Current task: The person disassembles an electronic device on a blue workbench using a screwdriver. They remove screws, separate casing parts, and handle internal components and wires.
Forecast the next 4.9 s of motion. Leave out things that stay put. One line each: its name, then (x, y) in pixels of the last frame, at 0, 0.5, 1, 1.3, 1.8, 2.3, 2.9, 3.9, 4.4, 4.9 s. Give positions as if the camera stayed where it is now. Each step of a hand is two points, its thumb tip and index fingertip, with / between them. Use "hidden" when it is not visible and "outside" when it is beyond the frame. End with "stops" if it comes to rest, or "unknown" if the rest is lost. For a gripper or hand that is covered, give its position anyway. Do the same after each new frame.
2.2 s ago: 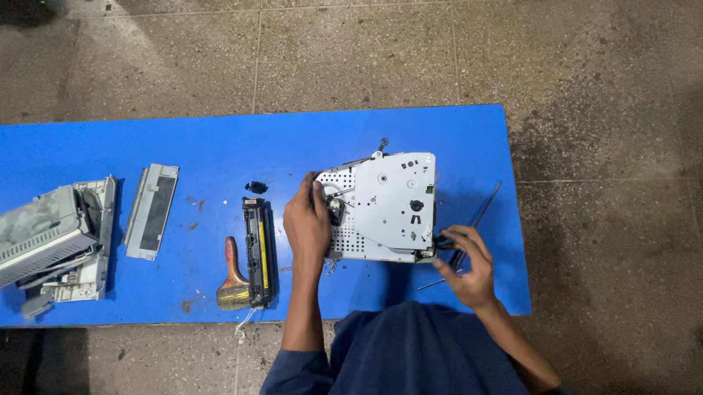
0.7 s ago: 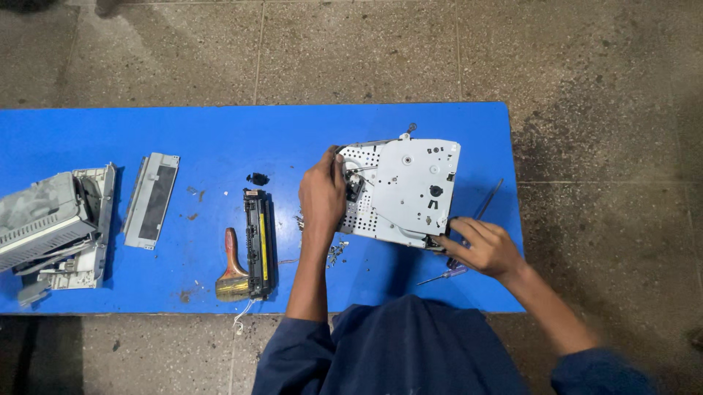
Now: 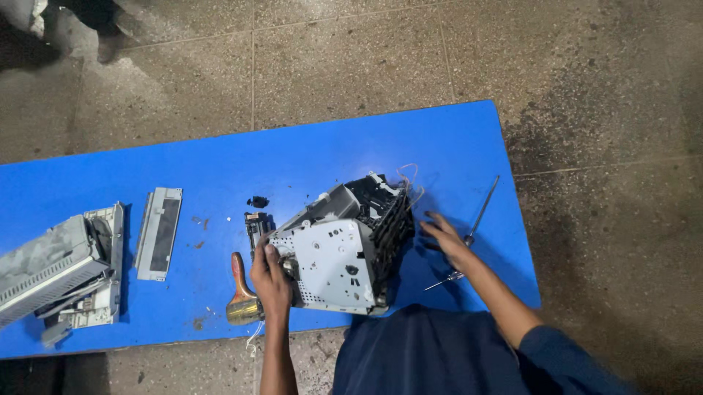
printer chassis with metal side plates: (341, 247) (360, 236) (417, 217) (412, 217) (403, 209) (399, 194) stops
long screwdriver with dark handle: (475, 228) (475, 228) (475, 228) (475, 228) (475, 228) (475, 228) (482, 231) (529, 192) (499, 179) (481, 161)
left hand: (271, 243)/(272, 232) (280, 237)/(282, 227) (336, 204)/(340, 200) (333, 203)/(337, 194) (320, 201)/(316, 195) (339, 180)/(332, 172) (408, 205)/(375, 179) (479, 216)/(446, 179) (474, 215)/(448, 182) (472, 215)/(448, 183)
right hand: (421, 222)/(422, 212) (439, 215)/(438, 211) (493, 212)/(500, 202) (481, 212)/(496, 200) (470, 202)/(487, 197) (466, 192)/(482, 194) (478, 249)/(487, 240) (548, 220)/(573, 204) (554, 229)/(580, 213) (541, 203)/(572, 200)

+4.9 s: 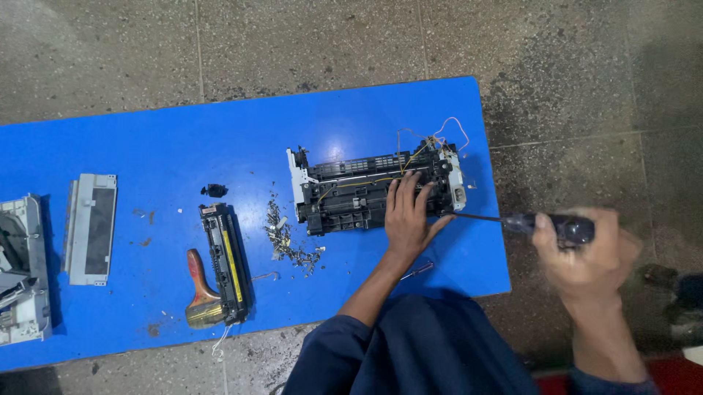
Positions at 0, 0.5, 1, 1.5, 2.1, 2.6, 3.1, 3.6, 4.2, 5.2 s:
long screwdriver with dark handle: (514, 223) (515, 215) (544, 226) (555, 224) (552, 224) (564, 243) (499, 204) (481, 197) (480, 192) (474, 212)
left hand: (454, 217)/(430, 184) (455, 224)/(436, 183) (461, 209)/(469, 204) (462, 208)/(467, 206) (461, 210)/(466, 207) (456, 210)/(461, 203) (456, 199)/(461, 192) (461, 204)/(467, 197) (457, 199)/(462, 191) (457, 201)/(467, 189)
right hand: (535, 219)/(565, 216) (511, 212)/(518, 180) (498, 193)/(519, 157) (501, 192)/(521, 155) (494, 195)/(515, 165) (508, 217)/(504, 194) (497, 200)/(514, 194) (525, 204)/(520, 182) (520, 177)/(535, 167) (500, 184)/(479, 168)

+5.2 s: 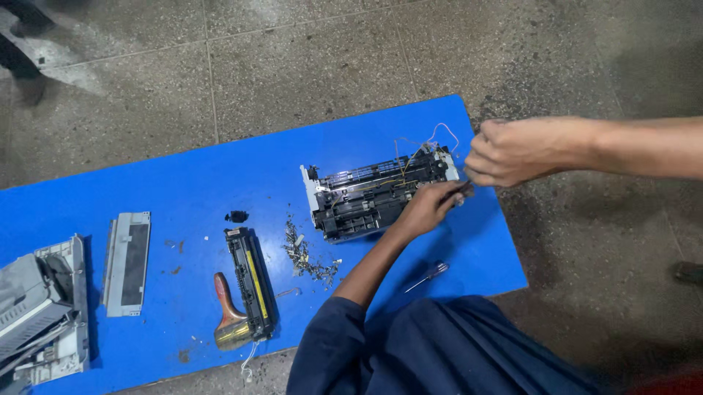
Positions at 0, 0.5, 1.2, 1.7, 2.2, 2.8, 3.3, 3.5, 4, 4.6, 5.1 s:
long screwdriver with dark handle: (470, 181) (473, 187) hidden hidden (492, 182) (451, 181) (448, 183) (448, 184) (449, 186) (445, 183) (440, 195)
left hand: (460, 198)/(468, 186) (463, 200)/(459, 190) (464, 205)/(460, 201) (472, 211)/(456, 194) (436, 223)/(437, 213) (423, 214)/(429, 208) (421, 212)/(426, 205) (422, 212)/(428, 207) (422, 214)/(426, 206) (422, 215)/(428, 211) (420, 216)/(422, 208)
right hand: (495, 172)/(474, 160) (495, 171)/(488, 162) (482, 192)/(463, 185) (508, 183)/(484, 179) (496, 199)/(475, 164) (445, 183)/(437, 153) (441, 187)/(433, 161) (441, 188)/(431, 162) (441, 189)/(437, 161) (436, 190)/(453, 172) (450, 203)/(439, 182)

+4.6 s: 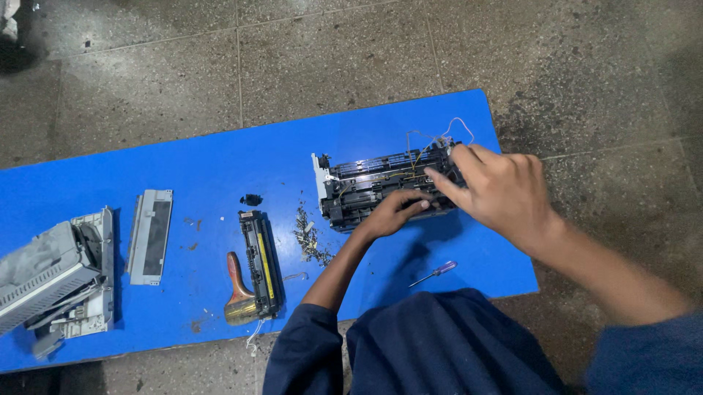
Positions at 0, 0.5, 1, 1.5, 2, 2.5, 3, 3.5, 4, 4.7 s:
long screwdriver with dark handle: (445, 171) (440, 183) (427, 174) (433, 179) (431, 175) (436, 175) (447, 176) (414, 183) (431, 187) hidden
right hand: (435, 178)/(454, 160) (449, 192)/(441, 171) (442, 178)/(447, 170) (459, 185)/(458, 179) (452, 186)/(459, 182) (453, 193)/(449, 182) (452, 186)/(450, 171) (441, 179)/(417, 170) (463, 188)/(463, 171) (466, 174)/(467, 165)

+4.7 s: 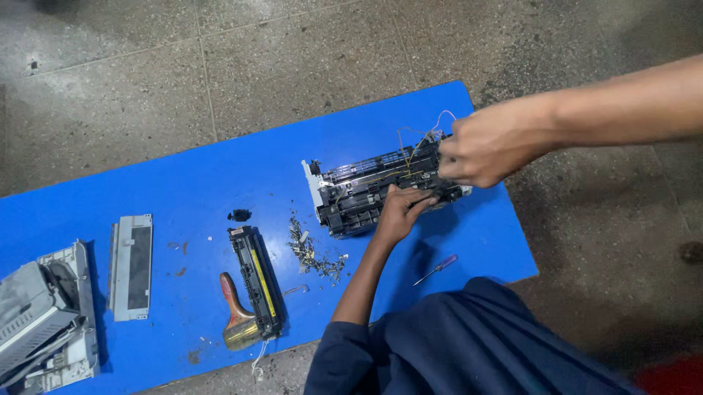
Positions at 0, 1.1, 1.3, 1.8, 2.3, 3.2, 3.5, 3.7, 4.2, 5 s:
long screwdriver with dark handle: hidden hidden (425, 166) (435, 187) (444, 177) (440, 163) (439, 158) (434, 186) (456, 184) (485, 173)
left hand: (433, 204)/(436, 197) (431, 206)/(426, 199) (433, 202)/(434, 190) (439, 201)/(430, 190) (438, 199)/(421, 196) (434, 208)/(432, 201) (440, 191)/(418, 192) (427, 211)/(411, 203) (412, 218)/(412, 213) (397, 205)/(394, 181)
right hand: (482, 166)/(482, 157) (456, 194)/(444, 183) (464, 188)/(438, 174) (468, 179)/(440, 176) (477, 184)/(457, 182) (468, 195)/(447, 196) (464, 165)/(450, 158) (449, 196)/(425, 175) (456, 194)/(455, 158) (509, 160)/(541, 124)

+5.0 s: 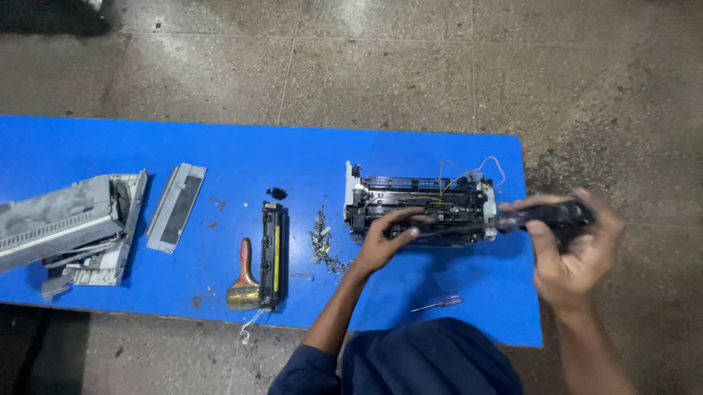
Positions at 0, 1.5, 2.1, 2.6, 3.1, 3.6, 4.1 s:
long screwdriver with dark handle: (505, 223) (423, 195) (427, 203) (416, 204) (412, 187) (404, 211) (408, 204)
left hand: (419, 233)/(423, 210) (406, 228)/(415, 230) (405, 232)/(414, 235) (401, 231)/(414, 230) (401, 228)/(411, 231) (416, 245)/(416, 238) (396, 218)/(404, 234)
right hand: (532, 218)/(572, 193) (417, 201)/(427, 172) (413, 208)/(432, 180) (406, 208)/(407, 196) (410, 192)/(406, 178) (387, 222)/(393, 214) (386, 219)/(395, 212)

